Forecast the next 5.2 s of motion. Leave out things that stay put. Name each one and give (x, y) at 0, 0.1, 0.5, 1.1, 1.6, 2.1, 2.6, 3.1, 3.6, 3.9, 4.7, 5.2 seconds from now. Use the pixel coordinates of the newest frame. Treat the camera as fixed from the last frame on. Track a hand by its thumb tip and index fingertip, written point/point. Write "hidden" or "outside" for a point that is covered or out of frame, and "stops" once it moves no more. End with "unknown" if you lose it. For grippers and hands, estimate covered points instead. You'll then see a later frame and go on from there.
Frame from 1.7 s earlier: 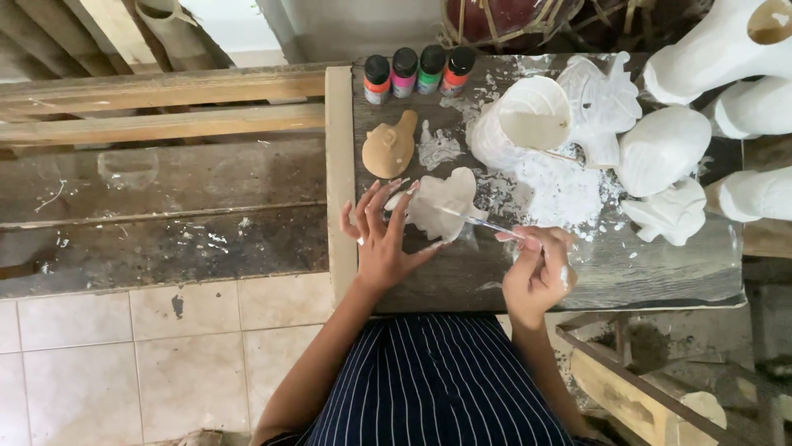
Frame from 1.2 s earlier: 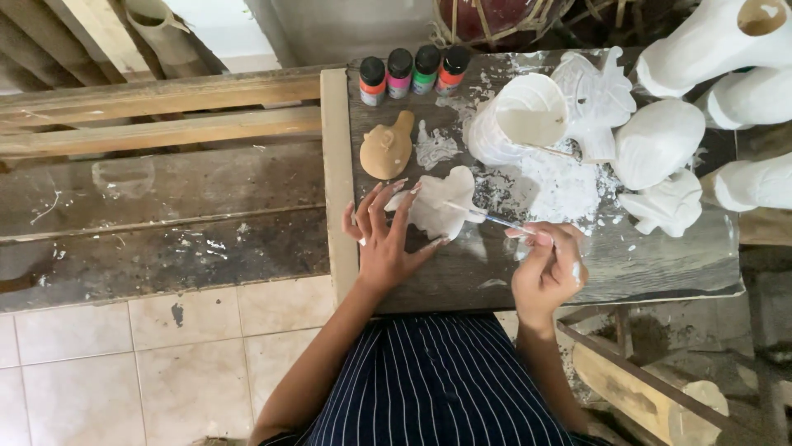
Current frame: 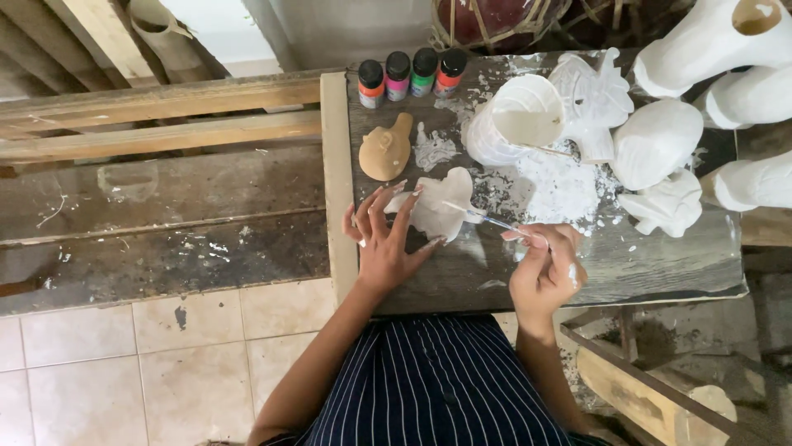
thin paintbrush: (486, 218) (486, 224) (480, 222) (481, 223) (488, 223) (514, 210) (581, 184) (552, 185) (557, 170) stops
left hand: (439, 246)/(418, 196) (438, 246)/(419, 195) (440, 245)/(421, 195) (439, 244)/(420, 196) (437, 246)/(422, 195) (443, 245)/(421, 195) (536, 254)/(543, 241) (549, 235)/(556, 220) (548, 230)/(550, 217) (553, 228)/(555, 211) (568, 229)/(575, 206) (565, 229)/(570, 214)
right hand: (536, 231)/(518, 233) (531, 231)/(515, 232) (534, 234)/(512, 232) (526, 234)/(509, 233) (532, 231)/(515, 233) (598, 208)/(575, 214) (610, 209)/(607, 203) (589, 212)/(583, 201) (589, 208)/(580, 197) (586, 207)/(581, 194) (595, 209)/(592, 207) (604, 211)/(597, 211)

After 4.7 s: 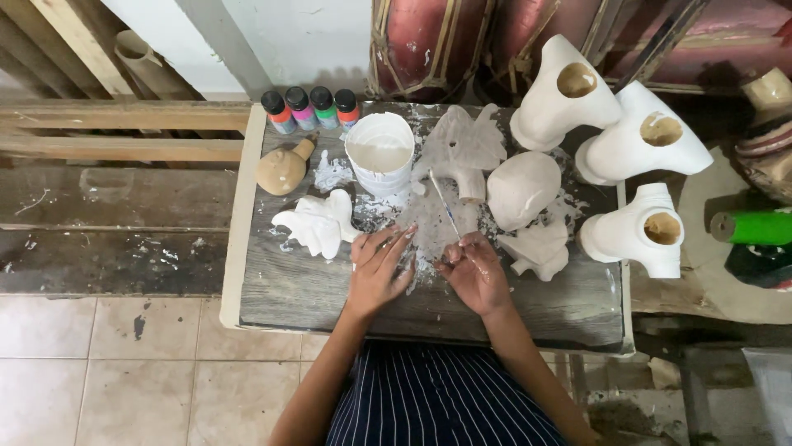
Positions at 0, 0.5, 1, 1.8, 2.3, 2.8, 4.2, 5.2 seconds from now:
thin paintbrush: (447, 208) (444, 212) (440, 210) (425, 185) (415, 173) (379, 152) stops
small white carved puppet torso: (634, 233) (634, 233) (634, 233) (634, 233) (634, 233) (634, 233) (626, 240) (570, 255)
left hand: (414, 256)/(413, 232) (412, 255)/(413, 240) (409, 255)/(413, 246) (409, 258)/(412, 245) (408, 261)/(413, 246) (406, 263)/(413, 248) (405, 262)/(407, 250) (449, 294)/(429, 240)
right hand: (467, 247)/(464, 244) (471, 248)/(465, 248) (473, 249)/(465, 247) (462, 216)/(453, 210) (465, 220)/(449, 168) (441, 148)/(417, 106) (632, 246)/(665, 229) (629, 277)/(661, 252)

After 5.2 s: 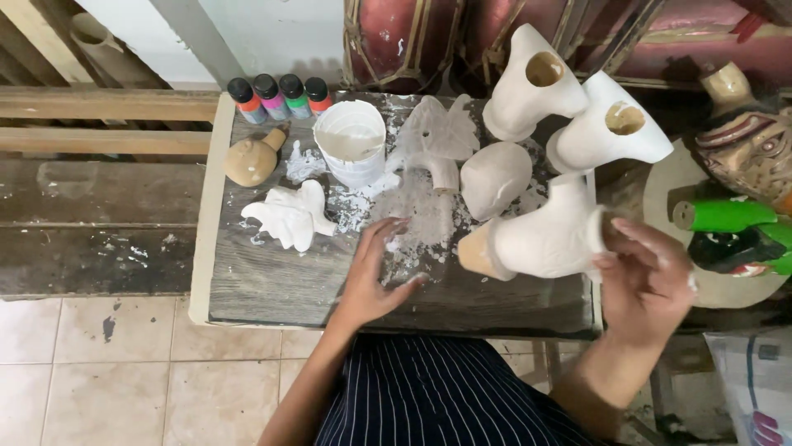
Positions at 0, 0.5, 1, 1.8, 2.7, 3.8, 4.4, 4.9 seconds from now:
thin paintbrush: (350, 136) (350, 136) (350, 136) (376, 140) (372, 123) (421, 117) (462, 202) (440, 242)
small white carved puppet torso: (544, 239) (422, 240) (400, 220) (398, 220) (394, 219) (390, 218) (384, 211) (374, 202)
left hand: (424, 277)/(403, 223) (422, 290)/(401, 229) (416, 267)/(393, 220) (401, 257)/(370, 195) (402, 250)/(370, 200) (404, 253)/(374, 217) (406, 252)/(371, 219) (400, 246)/(363, 204)
right hand: (597, 254)/(627, 227) (450, 254)/(446, 224) (423, 230)/(406, 200) (373, 141)/(374, 132) (362, 108)/(364, 105) (475, 99)/(461, 109) (522, 191)/(506, 196) (491, 235)/(482, 241)

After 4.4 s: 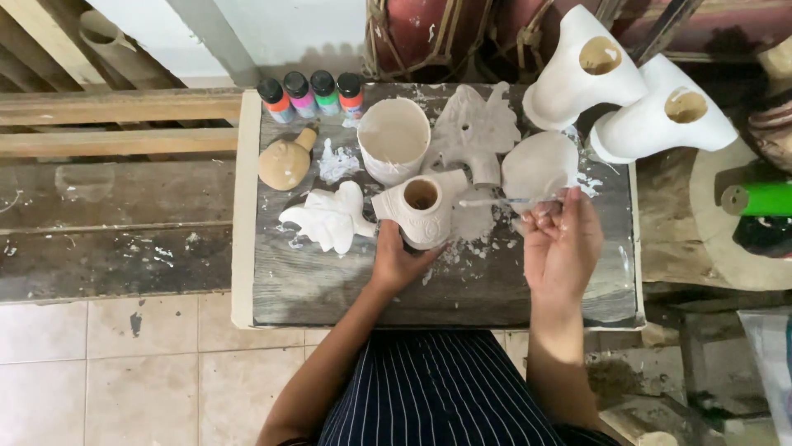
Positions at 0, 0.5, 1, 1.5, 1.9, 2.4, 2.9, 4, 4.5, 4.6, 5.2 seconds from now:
thin paintbrush: (507, 201) (480, 240) (494, 239) (488, 244) (495, 238) (476, 247) (490, 243) (498, 236) (499, 233) (501, 239) (491, 249)
left hand: (444, 250)/(406, 217) (440, 245)/(399, 204) (443, 245)/(400, 204) (444, 244)/(400, 200) (444, 246)/(398, 200) (444, 245)/(402, 200) (446, 245)/(402, 200) (445, 241)/(405, 195) (443, 242)/(405, 194) (443, 243)/(405, 196) (441, 245)/(401, 201)
right hand: (577, 191)/(560, 196) (537, 233)/(527, 239) (550, 242)/(536, 243) (541, 247)/(527, 248) (550, 239)/(536, 242) (525, 244)/(512, 248) (545, 243)/(529, 246) (547, 238)/(532, 241) (546, 235)/(532, 235) (554, 240)/(539, 240) (535, 256)/(522, 257)

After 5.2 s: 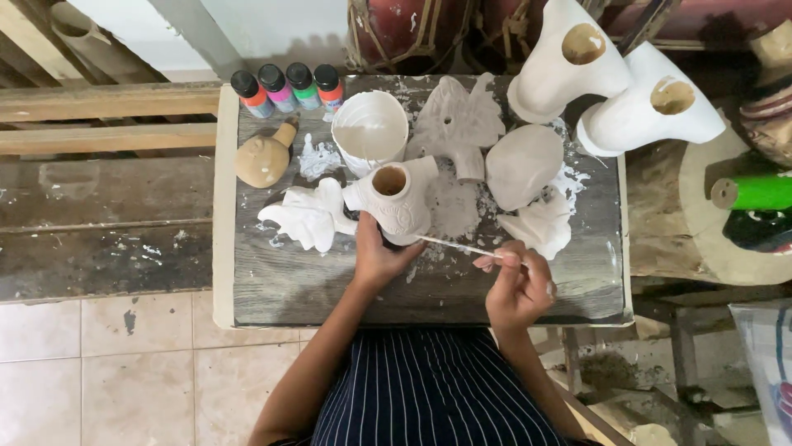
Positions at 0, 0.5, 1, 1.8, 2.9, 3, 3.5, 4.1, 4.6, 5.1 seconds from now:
thin paintbrush: (468, 248) (439, 255) (459, 251) (451, 256) (478, 239) (472, 245) (480, 227) (465, 246) (473, 244) (487, 242)
small white carved puppet torso: (394, 197) (396, 199) (394, 200) (395, 200) (396, 202) (396, 202) (397, 203) (397, 202) (402, 197) (414, 214)
left hand: (421, 242)/(381, 197) (425, 244)/(380, 197) (423, 248)/(379, 206) (421, 243)/(381, 205) (422, 244)/(378, 205) (424, 241)/(376, 202) (423, 248)/(381, 208) (426, 245)/(379, 200) (425, 245)/(384, 204) (426, 257)/(399, 193)
right hand: (512, 255)/(500, 256) (477, 259)/(467, 260) (503, 258)/(489, 260) (496, 263)/(483, 265) (533, 245)/(520, 245) (527, 247)/(514, 248) (538, 228)/(524, 229) (514, 245)/(501, 248) (524, 247)/(510, 248) (535, 244)/(518, 247)

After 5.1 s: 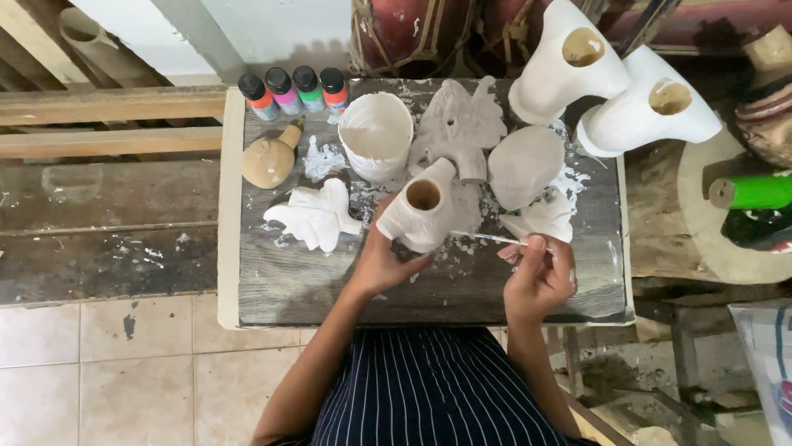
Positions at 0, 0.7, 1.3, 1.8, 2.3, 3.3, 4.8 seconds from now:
thin paintbrush: (493, 238) (474, 255) (481, 255) (495, 245) (498, 241) (387, 114) (477, 254)
small white carved puppet torso: (421, 211) (422, 211) (421, 207) (421, 210) (421, 224) (424, 229) (401, 217)
left hand: (433, 253)/(406, 190) (448, 247)/(425, 205) (445, 246)/(416, 199) (451, 245)/(418, 194) (444, 259)/(411, 199) (439, 266)/(418, 211) (445, 251)/(406, 213)
right hand: (540, 240)/(523, 242) (525, 253)/(511, 257) (539, 258)/(524, 260) (545, 249)/(530, 250) (544, 239)/(528, 245) (393, 98)/(388, 102) (530, 249)/(515, 256)

